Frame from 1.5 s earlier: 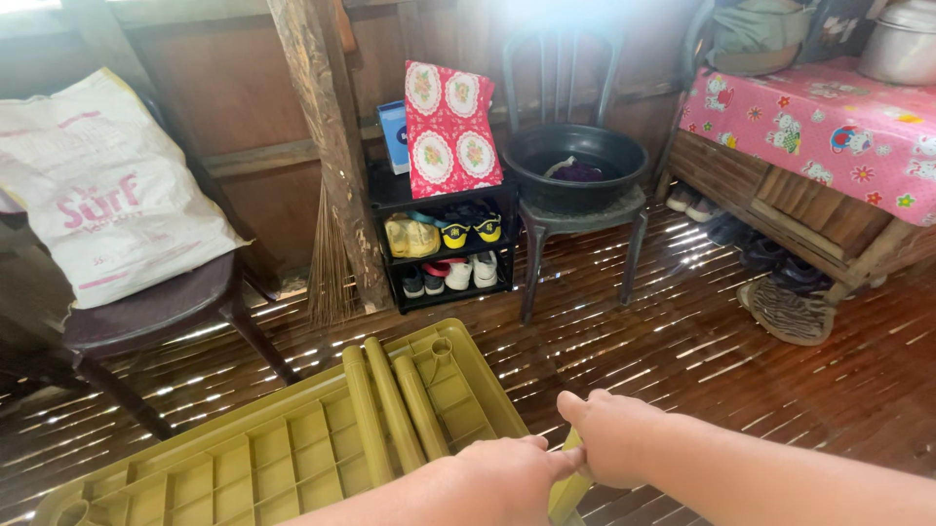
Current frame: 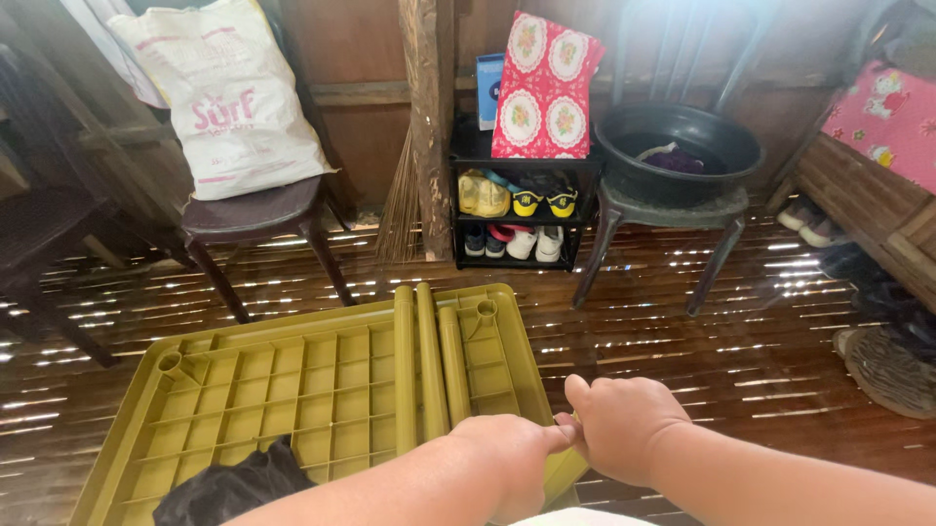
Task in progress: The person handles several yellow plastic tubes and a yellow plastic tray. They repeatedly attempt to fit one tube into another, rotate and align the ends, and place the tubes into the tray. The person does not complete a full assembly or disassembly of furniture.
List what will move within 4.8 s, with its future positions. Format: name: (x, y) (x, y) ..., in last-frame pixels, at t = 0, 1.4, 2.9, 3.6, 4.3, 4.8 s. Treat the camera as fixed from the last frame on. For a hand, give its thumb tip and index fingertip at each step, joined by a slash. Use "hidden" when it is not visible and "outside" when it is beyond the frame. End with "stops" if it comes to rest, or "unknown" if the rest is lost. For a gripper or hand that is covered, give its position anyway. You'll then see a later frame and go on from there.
left hand: (511, 488)/(573, 432) (471, 473)/(475, 468) (395, 443)/(407, 424) (512, 422)/(512, 373) (436, 433)/(428, 400) (320, 460)/(323, 441)
right hand: (562, 417)/(592, 410) (564, 417)/(589, 410) (554, 451)/(580, 381) (540, 416)/(543, 341) (423, 413)/(420, 331) (327, 429)/(370, 361)

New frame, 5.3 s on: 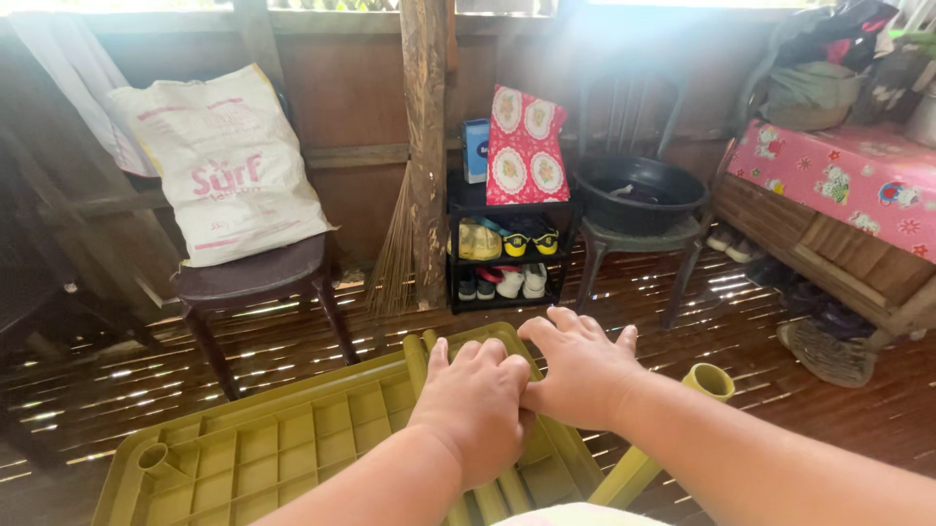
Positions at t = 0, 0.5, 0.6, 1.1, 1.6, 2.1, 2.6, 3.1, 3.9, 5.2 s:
left hand: (520, 414)/(516, 391) (589, 486)/(580, 453) (608, 497)/(594, 463) outside/(597, 483) (505, 525)/(498, 482) (401, 517)/(408, 479) outside outside/(405, 520) outside/(526, 524) outside/(440, 509)
right hand: (515, 391)/(529, 332) (585, 453)/(596, 392) (597, 472)/(609, 406) (602, 495)/(617, 435) (493, 485)/(517, 434) (405, 487)/(447, 437) outside/(406, 485) outside/(449, 489) outside/(537, 483) (442, 516)/(453, 488)

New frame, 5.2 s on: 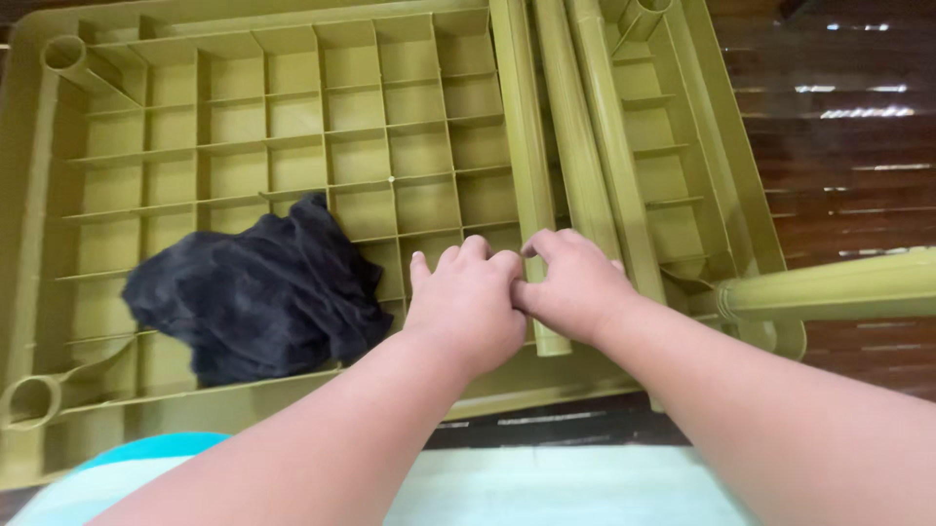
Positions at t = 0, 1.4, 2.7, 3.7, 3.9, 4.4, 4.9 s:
yellow plastic tube: (526, 153) (498, 225) (559, 12) hidden hidden hidden hidden
left hand: (507, 312)/(511, 282) (505, 376)/(503, 347) (590, 65)/(617, 118) unknown
right hand: (510, 292)/(531, 253) (511, 391)/(510, 317) (577, 159)/(546, 78) unknown

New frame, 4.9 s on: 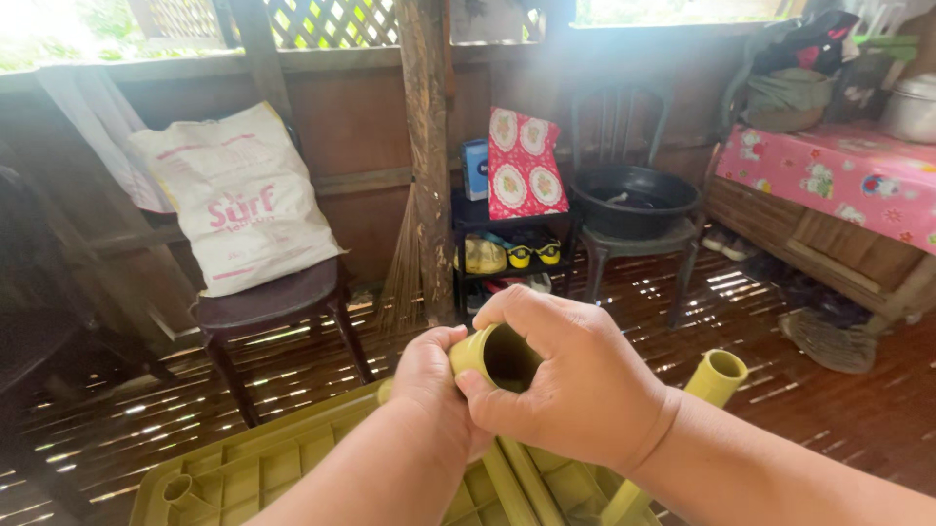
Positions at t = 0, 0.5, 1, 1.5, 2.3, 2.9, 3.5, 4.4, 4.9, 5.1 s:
yellow plastic tube: (471, 359) (499, 368) (585, 391) (567, 405) (537, 382) (531, 375) (465, 442) (594, 360) (684, 402) (718, 386)
left hand: (462, 323)/(481, 330) (495, 320)/(516, 333) (568, 357)/(584, 364) (550, 367)/(571, 376) (523, 358)/(553, 357) (518, 364)/(541, 348) (542, 381)/(532, 310) (640, 431)/(652, 331) (715, 471)/(734, 390) (762, 477)/(789, 389)
right hand: (472, 384)/(481, 333) (520, 389)/(533, 325) (558, 417)/(578, 365) (544, 428)/(556, 382) (512, 396)/(521, 356) (514, 330)/(538, 296) (455, 339)/(467, 288) (555, 370)/(587, 323) (631, 412)/(668, 366) (662, 394)/(701, 354)

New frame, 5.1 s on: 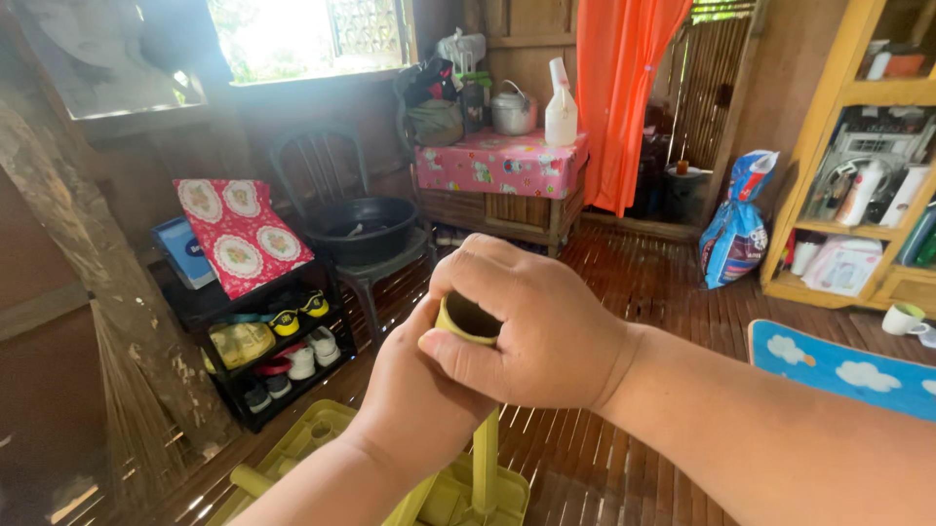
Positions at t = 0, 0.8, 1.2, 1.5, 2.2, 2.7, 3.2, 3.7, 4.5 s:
yellow plastic tube: (465, 321) (376, 408) (343, 426) (317, 423) (264, 462) (248, 506) (270, 471) (299, 444) (308, 440)
left hand: (517, 367)/(504, 301) (446, 425)/(399, 357) (416, 439)/(375, 391) (397, 441)/(363, 395) (352, 464)/(305, 422) (339, 497)/(293, 467) (352, 466)/(312, 434) (366, 445)/(334, 420) (385, 453)/(346, 418)
right hand: (431, 346)/(442, 303) (345, 433)/(357, 394) (316, 457)/(314, 397) (290, 455)/(290, 395) (233, 514)/(303, 460) outside/(287, 497) (239, 523)/(301, 466) (271, 487)/(327, 443) (271, 477)/(334, 431)

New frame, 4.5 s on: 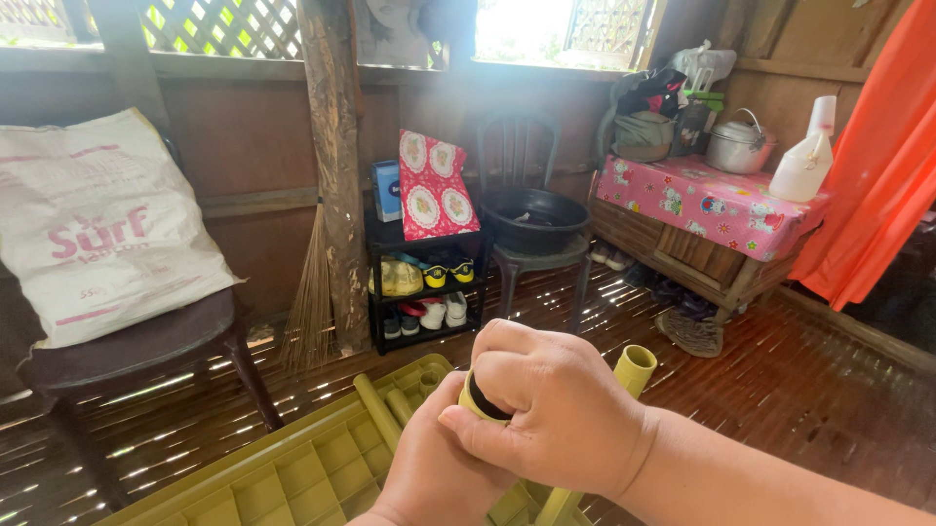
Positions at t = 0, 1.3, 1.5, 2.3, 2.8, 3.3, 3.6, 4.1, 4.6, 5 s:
yellow plastic tube: (481, 402) (547, 389) (579, 374) (634, 359) (653, 364) (655, 336) (613, 318) (534, 329) (448, 377) (464, 325)
left hand: (533, 448)/(508, 397) (603, 438)/(581, 379) (634, 415)/(610, 360) (672, 388)/(651, 347) (683, 396)/(664, 354) (690, 378)/(672, 343) (662, 348)/(629, 313) (586, 354)/(555, 324) (484, 270)/(451, 227) (510, 211)/(470, 176)
right hand: (457, 421)/(518, 410) (523, 392)/(537, 372) (554, 374)/(565, 358) (628, 360)/(636, 347) (652, 358)/(659, 347) (655, 332)/(659, 321) (608, 329)/(609, 295) (517, 338)/(522, 306) (482, 314)/(479, 223) (474, 358)/(471, 287)

